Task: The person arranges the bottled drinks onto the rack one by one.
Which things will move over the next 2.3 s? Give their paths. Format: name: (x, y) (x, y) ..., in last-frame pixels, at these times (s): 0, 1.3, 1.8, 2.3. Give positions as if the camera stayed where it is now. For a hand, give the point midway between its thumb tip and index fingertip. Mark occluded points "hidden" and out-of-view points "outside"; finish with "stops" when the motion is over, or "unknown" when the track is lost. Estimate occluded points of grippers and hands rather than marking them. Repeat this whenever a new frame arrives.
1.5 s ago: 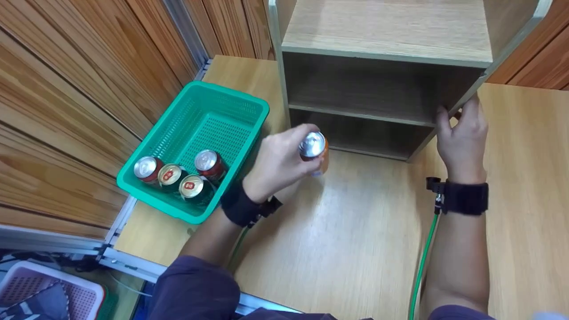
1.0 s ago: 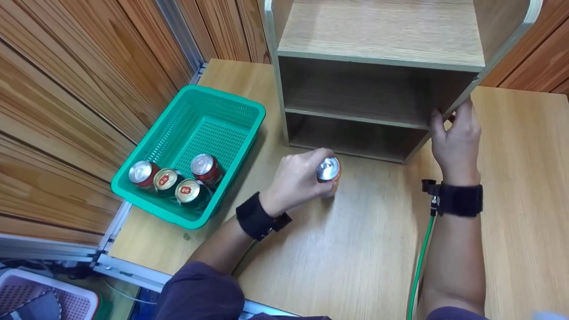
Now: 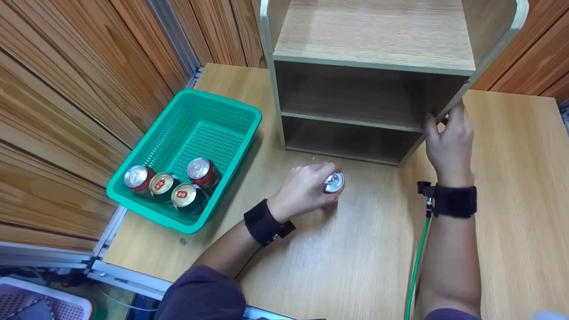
left hand: (343, 185) (342, 182) (334, 157) (298, 112)

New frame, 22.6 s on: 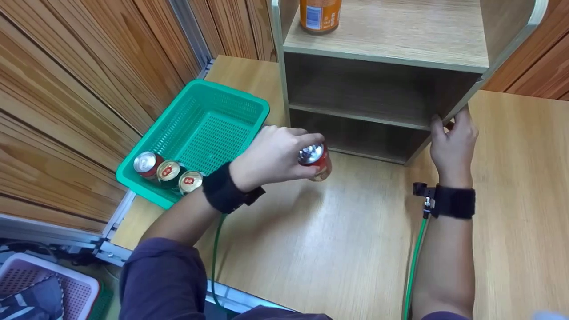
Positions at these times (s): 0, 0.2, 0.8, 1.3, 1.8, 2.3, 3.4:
red drink can with silver top: hidden (329, 166) (345, 180) (350, 184) (351, 187) stops

